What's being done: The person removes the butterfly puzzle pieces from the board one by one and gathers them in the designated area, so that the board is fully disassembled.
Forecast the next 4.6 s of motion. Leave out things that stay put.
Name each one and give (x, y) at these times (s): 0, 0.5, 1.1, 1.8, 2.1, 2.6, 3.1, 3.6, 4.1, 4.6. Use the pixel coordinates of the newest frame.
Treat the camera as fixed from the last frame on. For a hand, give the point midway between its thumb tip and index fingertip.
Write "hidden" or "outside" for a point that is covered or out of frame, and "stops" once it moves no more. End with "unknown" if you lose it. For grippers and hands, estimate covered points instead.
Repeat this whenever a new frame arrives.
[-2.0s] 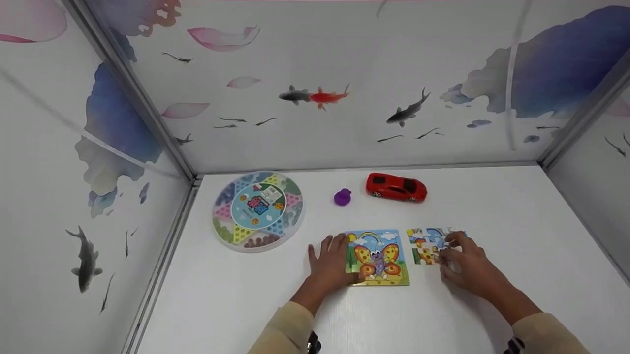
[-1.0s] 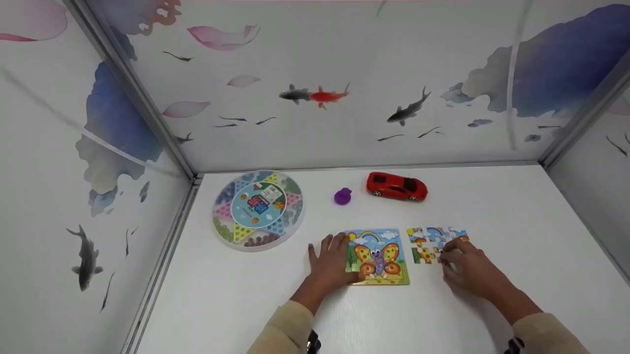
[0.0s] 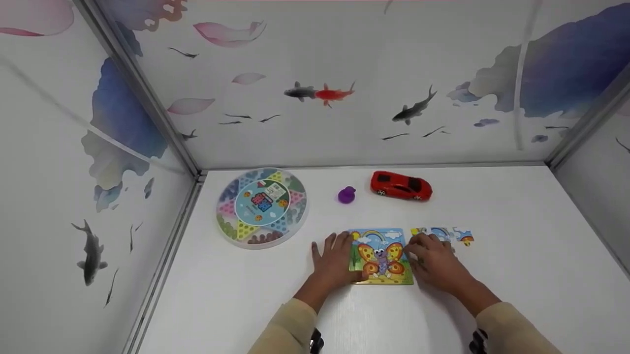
yellow upper wing puzzle piece: (397, 254) (397, 254) (393, 254) (392, 254) (392, 254) (393, 254) (394, 253) (412, 248) (453, 254) (466, 254)
right hand: (409, 258) (393, 256) (393, 260) (392, 259) (391, 258) (390, 259) (393, 256) (411, 251) (454, 256) (466, 258)

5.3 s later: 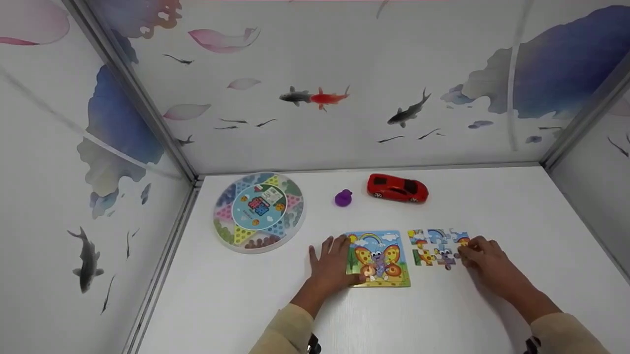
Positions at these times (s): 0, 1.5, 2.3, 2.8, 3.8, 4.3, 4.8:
right hand: (465, 258) (361, 272) (355, 274) (351, 263) (352, 262) (353, 262) (354, 273)

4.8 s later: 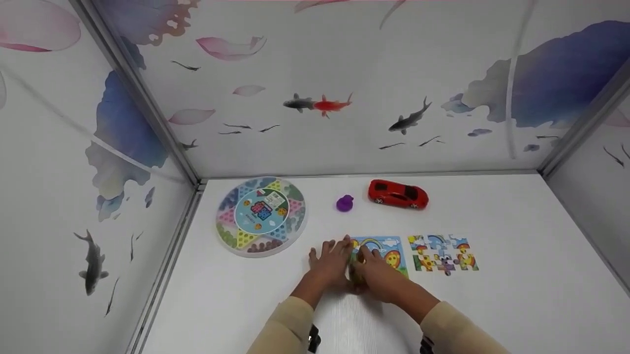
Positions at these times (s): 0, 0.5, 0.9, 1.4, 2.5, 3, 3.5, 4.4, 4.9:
green grass corner puzzle piece: (356, 278) (361, 275) (384, 276) (425, 282) (427, 285) (425, 285) hidden hidden (429, 283)
right hand: (355, 278) (362, 277) (384, 273) (424, 289) (428, 293) (427, 293) (406, 283) (374, 278) (375, 279)

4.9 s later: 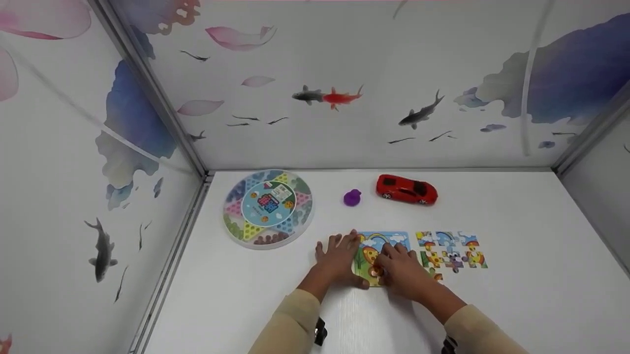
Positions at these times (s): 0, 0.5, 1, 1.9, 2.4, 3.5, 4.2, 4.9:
purple butterfly tail puzzle piece: (379, 275) (379, 275) (378, 275) (375, 275) (374, 275) (445, 277) (452, 282) (452, 282)
right hand: (381, 274) (381, 272) (381, 270) (379, 275) (382, 276) (449, 279) (457, 288) (452, 285)

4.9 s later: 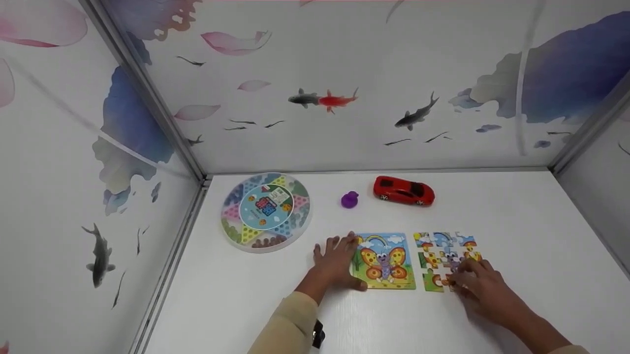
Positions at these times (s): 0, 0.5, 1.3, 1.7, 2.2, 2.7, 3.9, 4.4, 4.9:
orange lower wing corner puzzle piece: hidden (403, 278) (397, 277) (397, 278) (397, 276) (398, 275) (407, 274) (443, 276) (476, 277)
right hand: (451, 286) (424, 272) (391, 273) (392, 274) (394, 275) (396, 274) (409, 281) (441, 282) (473, 284)

